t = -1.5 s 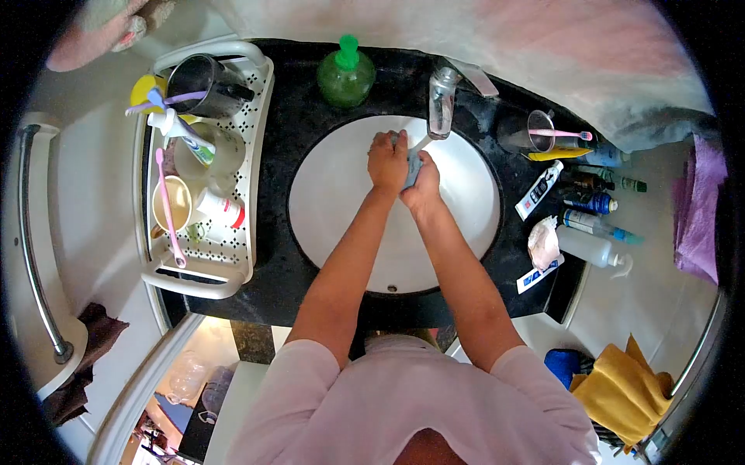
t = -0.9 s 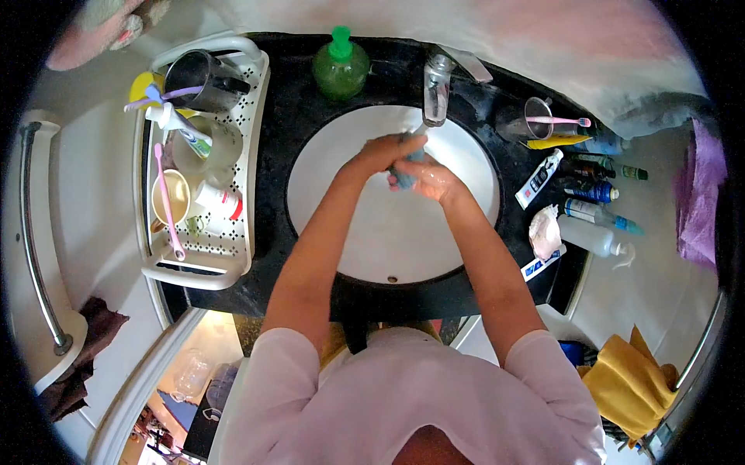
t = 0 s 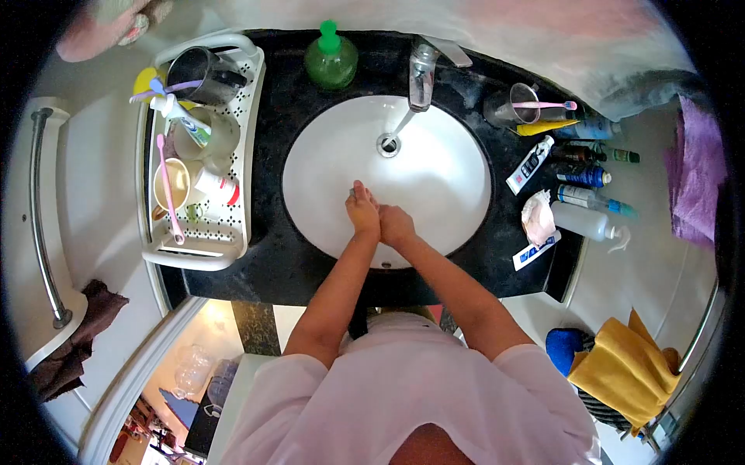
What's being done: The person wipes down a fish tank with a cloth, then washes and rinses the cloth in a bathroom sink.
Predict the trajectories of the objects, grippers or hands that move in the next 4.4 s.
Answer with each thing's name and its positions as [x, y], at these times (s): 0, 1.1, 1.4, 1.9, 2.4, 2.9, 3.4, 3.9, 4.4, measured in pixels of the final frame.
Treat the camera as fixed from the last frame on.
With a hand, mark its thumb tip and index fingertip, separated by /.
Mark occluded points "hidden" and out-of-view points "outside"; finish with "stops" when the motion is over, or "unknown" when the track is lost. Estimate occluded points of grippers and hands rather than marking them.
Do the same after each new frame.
gray-blue cloth: hidden [389, 131] [396, 143] [374, 155] [391, 150] [400, 141] [404, 146] [395, 141] [386, 137]
left hand: [351, 177]/[361, 197] [384, 147]/[365, 133] [353, 140]/[357, 134] [358, 125]/[369, 125] [349, 152]/[347, 140] [390, 155]/[387, 139] [395, 121]/[388, 126] [413, 133]/[404, 139] [394, 133]/[380, 121]
right hand: [374, 223]/[379, 218] [420, 114]/[409, 112] [419, 124]/[423, 112] [438, 128]/[431, 129] [433, 126]/[430, 124] [430, 127]/[426, 132] [408, 126]/[395, 128] [408, 125]/[394, 124] [408, 157]/[412, 144]

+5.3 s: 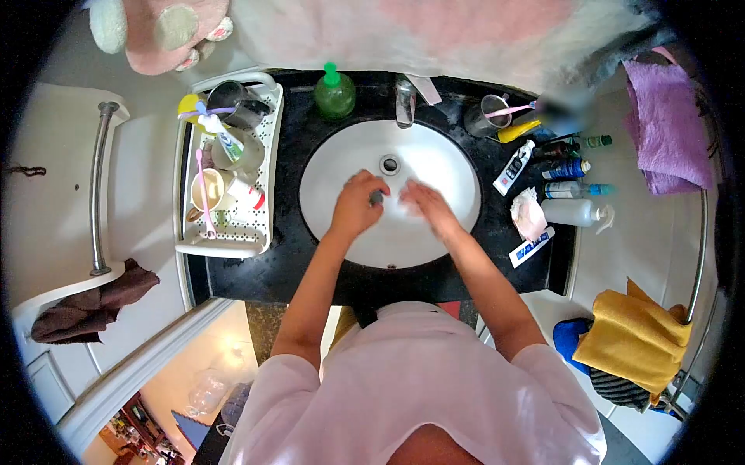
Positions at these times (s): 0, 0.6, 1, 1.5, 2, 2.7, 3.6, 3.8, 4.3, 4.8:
gray-blue cloth: [376, 198] [399, 216] [400, 220] [392, 210] [382, 189] [396, 212] [399, 193] [362, 223] [384, 247] [236, 397]
left hand: [377, 204]/[386, 191] [398, 223]/[393, 204] [416, 216]/[433, 197] [384, 158]/[391, 183] [353, 162]/[373, 180] [236, 190]/[231, 188] [334, 220]/[327, 204] [309, 185]/[335, 167] [363, 351]/[381, 331] [227, 397]/[239, 377]
right hand: [409, 186]/[402, 191] [411, 216]/[397, 213] [393, 233]/[383, 224] [377, 227]/[380, 218] [376, 211]/[389, 205] [389, 233]/[399, 212] [405, 183]/[400, 186] [361, 237]/[358, 218] [398, 255]/[366, 248] [255, 414]/[238, 401]

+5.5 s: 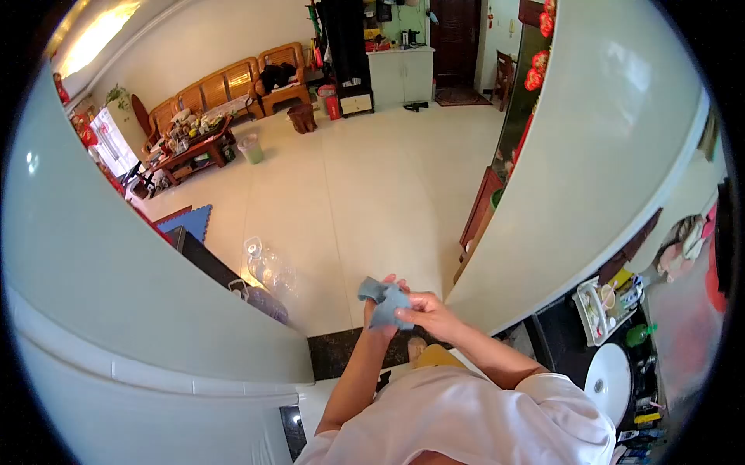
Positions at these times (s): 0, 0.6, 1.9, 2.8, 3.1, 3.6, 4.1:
gray-blue cloth: [387, 303] [378, 173] [382, 88] [399, 53] [401, 58] [410, 51] [408, 51]
left hand: [373, 283]/[392, 277] [374, 150]/[387, 155] [377, 77]/[380, 83] [390, 55]/[395, 57] [397, 50]/[403, 53] [407, 50]/[407, 52] [407, 51]/[404, 52]
right hand: [397, 314]/[390, 311] [379, 177]/[373, 174] [404, 104]/[409, 101] [408, 46]/[407, 49] [410, 59]/[410, 63] [414, 51]/[415, 50] [413, 48]/[414, 48]

